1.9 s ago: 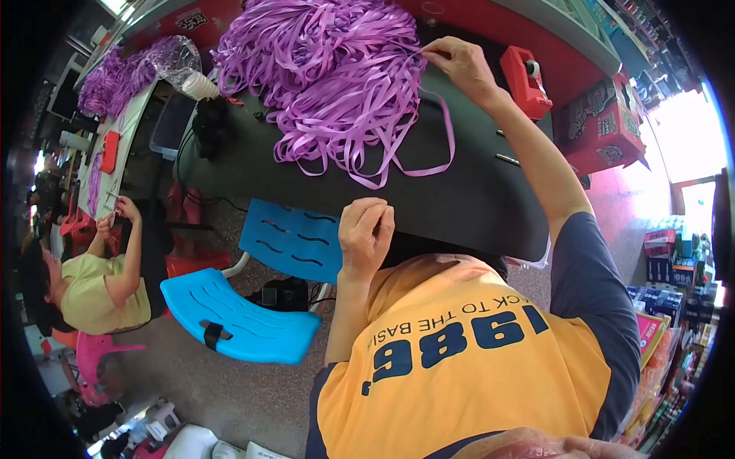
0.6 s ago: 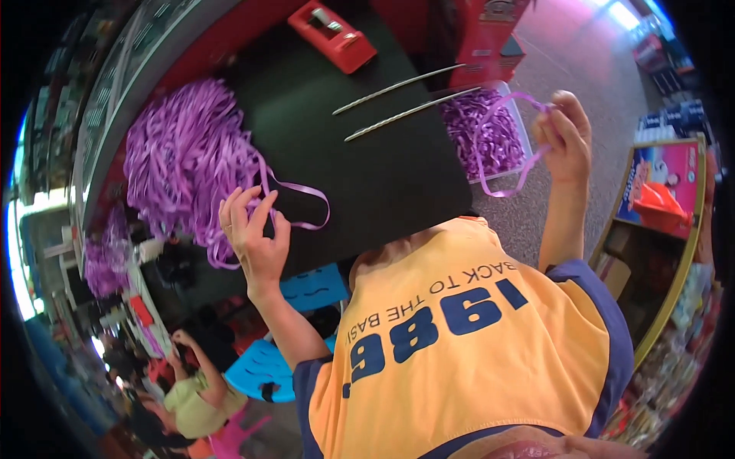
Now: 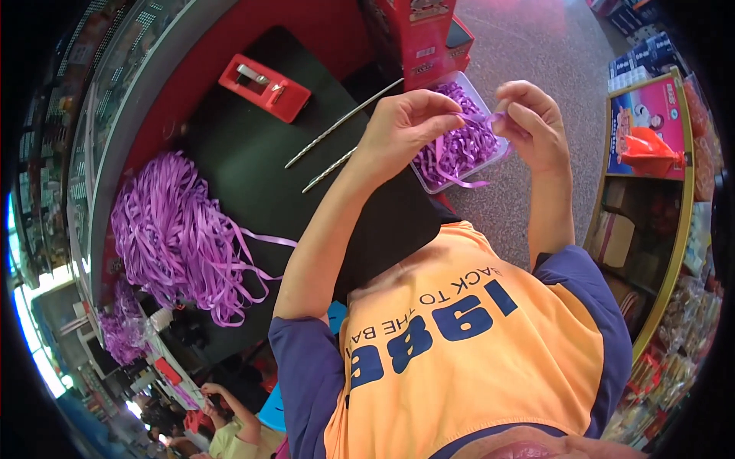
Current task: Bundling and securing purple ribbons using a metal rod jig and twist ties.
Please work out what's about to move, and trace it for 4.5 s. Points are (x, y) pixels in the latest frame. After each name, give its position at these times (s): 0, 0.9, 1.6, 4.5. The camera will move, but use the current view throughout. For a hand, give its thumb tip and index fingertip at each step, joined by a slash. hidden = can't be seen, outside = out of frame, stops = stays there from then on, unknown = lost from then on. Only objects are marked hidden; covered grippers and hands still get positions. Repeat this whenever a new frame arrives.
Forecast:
purple ribbon: (473, 124) (389, 93) (383, 107) (393, 126)
left hand: (455, 119)/(459, 108) (350, 88)/(361, 74) (375, 98)/(372, 95) unknown
right hand: (518, 103)/(503, 90) (403, 88)/(398, 92) (391, 108)/(384, 109) (411, 151)/(410, 150)

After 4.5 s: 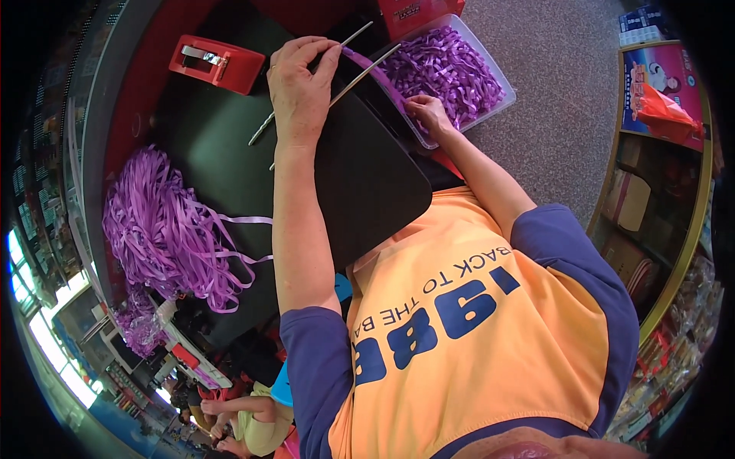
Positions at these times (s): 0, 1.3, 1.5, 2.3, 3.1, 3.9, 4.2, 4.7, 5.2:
purple ribbon: (381, 78) (424, 118) (427, 116) (348, 36) (380, 51) (398, 88) (394, 86) (347, 33) (374, 52)
right hand: (404, 104)/(403, 103) (487, 211)/(489, 205) (492, 206)/(495, 192) unknown

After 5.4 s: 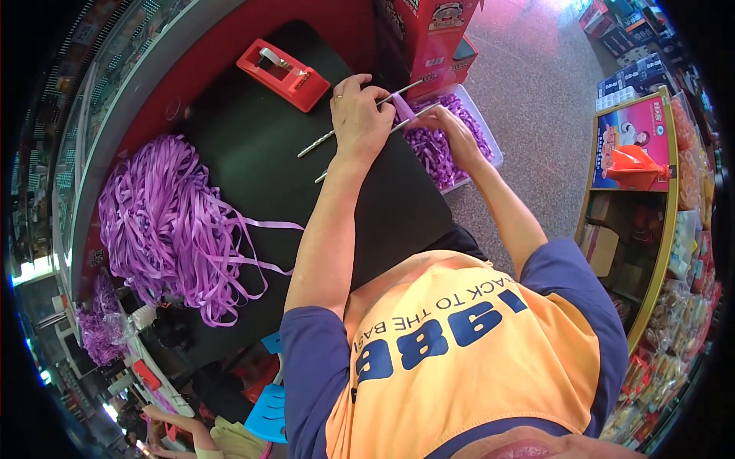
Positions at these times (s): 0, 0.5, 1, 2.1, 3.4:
left hand: (385, 104)/(384, 96) (387, 95)/(387, 88) (396, 107)/(432, 102) unknown
right hand: (439, 108)/(417, 113) (449, 99)/(429, 117) (449, 94)/(431, 110) (296, 52)/(306, 56) (332, 74)/(342, 71)

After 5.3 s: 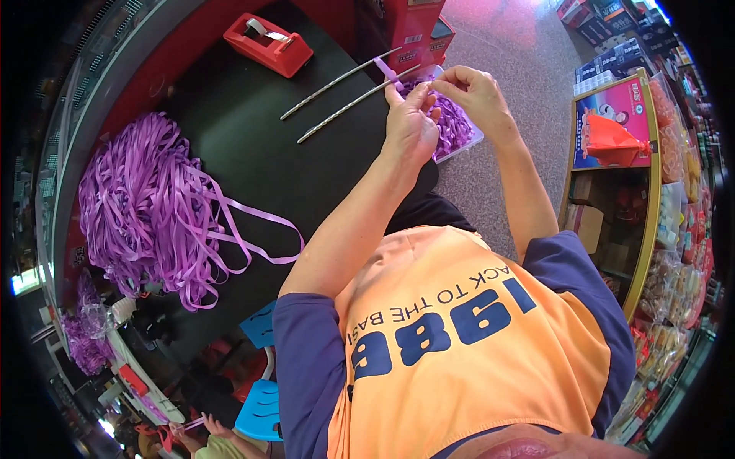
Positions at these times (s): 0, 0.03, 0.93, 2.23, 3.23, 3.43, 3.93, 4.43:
piece of clear tape: (434, 73) (432, 73) (393, 71) hidden hidden hidden hidden hidden
left hand: (423, 85)/(398, 72) (424, 85)/(398, 72) (420, 83)/(405, 71) (423, 93)/(406, 76) (418, 99)/(399, 80) stops
right hand: (437, 83)/(442, 82) (436, 80)/(441, 79) (385, 69)/(395, 64) (393, 71)/(382, 72) (385, 76)/(383, 81) (389, 70)/(388, 74) (388, 67)/(386, 72) (401, 64)/(396, 71)

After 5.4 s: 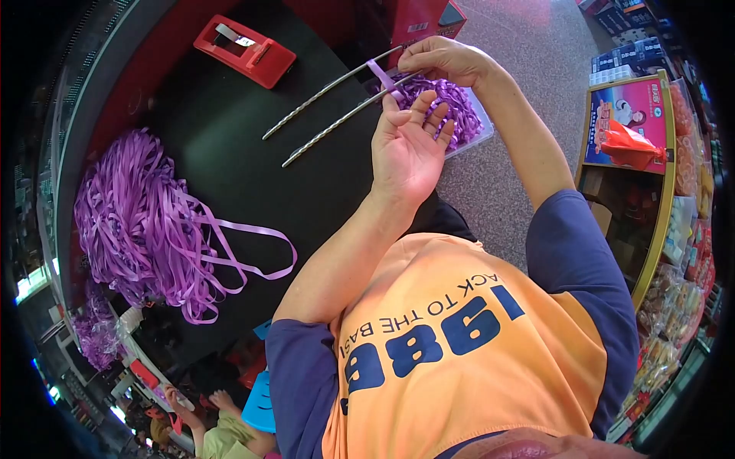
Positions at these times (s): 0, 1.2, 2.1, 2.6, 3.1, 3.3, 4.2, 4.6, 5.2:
purple ribbon: hidden hidden hidden hidden hidden hidden hidden (201, 211) (213, 268)
left hand: (407, 110)/(406, 83) (414, 111)/(403, 79) (414, 109)/(408, 89) (416, 110)/(406, 77) (456, 216)/(463, 155) (394, 291)/(418, 241) (276, 320)/(327, 335) outside/(224, 451) (257, 370)/(245, 361)
right hand: (402, 63)/(398, 70) (409, 60)/(407, 55) (399, 72)/(397, 70) (406, 47)/(385, 46) (362, 69)/(366, 71) (374, 59)/(375, 62) (411, 48)/(396, 36) (202, 210)/(195, 193) (231, 266)/(222, 253)

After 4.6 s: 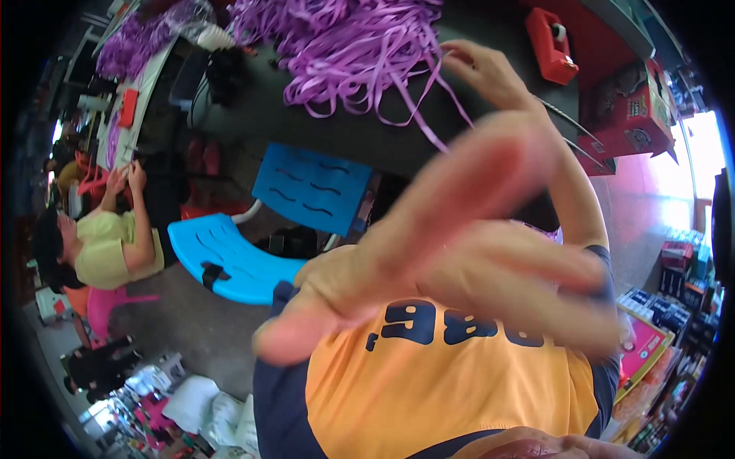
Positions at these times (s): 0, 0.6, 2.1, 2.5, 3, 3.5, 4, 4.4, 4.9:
purple ribbon: (438, 60) (428, 88) (618, 226) (619, 223) (602, 168) (568, 132) (570, 140) (567, 137) (554, 147)
left hand: (311, 293)/(442, 146) (393, 173)/(402, 153) (581, 175)/(598, 157) (619, 202)/(620, 197) (615, 163)/(615, 165) (584, 111)/(588, 110) (577, 130)/(577, 126) stops
right hand: (448, 61)/(447, 50) (447, 104)/(448, 91) (628, 212)/(622, 205) (627, 220)/(622, 211) (606, 179)/(600, 172) (575, 140)/(568, 137) (575, 143)/(569, 140) (571, 135)/(569, 125) (540, 163)/(540, 158)

